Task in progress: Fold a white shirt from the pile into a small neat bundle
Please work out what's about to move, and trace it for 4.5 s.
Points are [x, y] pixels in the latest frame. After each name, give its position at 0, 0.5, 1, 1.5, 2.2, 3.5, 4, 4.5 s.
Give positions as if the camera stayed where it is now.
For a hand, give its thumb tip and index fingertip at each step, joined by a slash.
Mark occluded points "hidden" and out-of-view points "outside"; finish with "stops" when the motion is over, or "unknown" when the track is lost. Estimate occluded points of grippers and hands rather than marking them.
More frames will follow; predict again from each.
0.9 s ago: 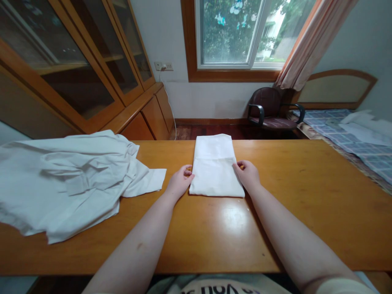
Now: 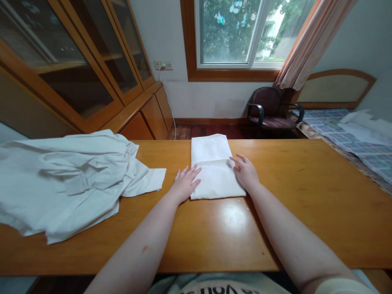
folded white shirt: [215, 167] [214, 166] [215, 173] [212, 167] [208, 166] [209, 170] [208, 171] [209, 174]
left hand: [199, 179]/[201, 169] [187, 177]/[191, 166] [199, 185]/[207, 177] [193, 177]/[198, 173] [185, 166]/[189, 175] [191, 177]/[186, 180] [187, 168]/[179, 163] [192, 181]/[188, 166]
right hand: [235, 167]/[230, 160] [232, 167]/[228, 162] [230, 169]/[229, 168] [235, 171]/[228, 168] [223, 182]/[222, 174] [230, 165]/[230, 165] [230, 167]/[228, 169] [231, 164]/[230, 170]

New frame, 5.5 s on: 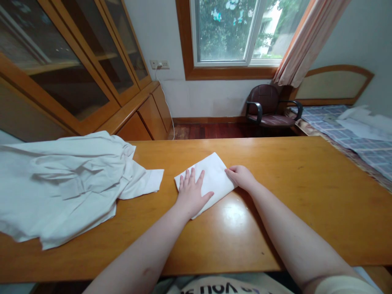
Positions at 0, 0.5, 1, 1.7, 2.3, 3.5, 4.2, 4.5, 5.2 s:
folded white shirt: [207, 181] [211, 181] [212, 185] [210, 186] [216, 175] [218, 172] [216, 173] [216, 174] [213, 179]
left hand: [211, 192]/[204, 172] [213, 194]/[207, 171] [212, 189]/[210, 171] [205, 182]/[195, 168] [188, 170]/[191, 171] [195, 186]/[200, 172] [219, 186]/[214, 169] [216, 184]/[209, 167] [209, 178]/[207, 165]
right hand: [226, 170]/[228, 178] [232, 167]/[229, 167] [215, 178]/[216, 164] unknown

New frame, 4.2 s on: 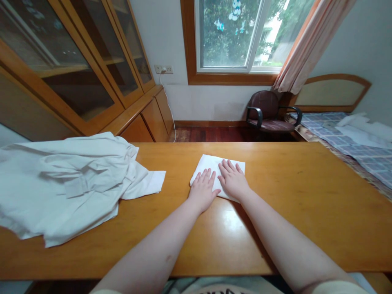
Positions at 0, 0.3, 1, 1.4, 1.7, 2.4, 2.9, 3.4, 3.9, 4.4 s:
folded white shirt: [217, 176] [218, 177] [214, 182] [214, 181] [214, 181] [212, 181] [214, 181] [248, 173] [299, 172] [313, 172]
left hand: [220, 189]/[215, 171] [217, 186]/[210, 169] [210, 180]/[209, 167] [222, 191]/[214, 171] [214, 183]/[202, 166] [214, 183]/[200, 166] [187, 165]/[191, 164] [191, 168]/[193, 167] stops
right hand: [219, 176]/[220, 164] [224, 171]/[229, 160] [222, 175]/[224, 169] [219, 176]/[220, 166] [221, 175]/[227, 165] [210, 171]/[217, 157] [205, 175]/[210, 164] [228, 176]/[237, 163] [277, 171]/[283, 162] [292, 170]/[298, 162]

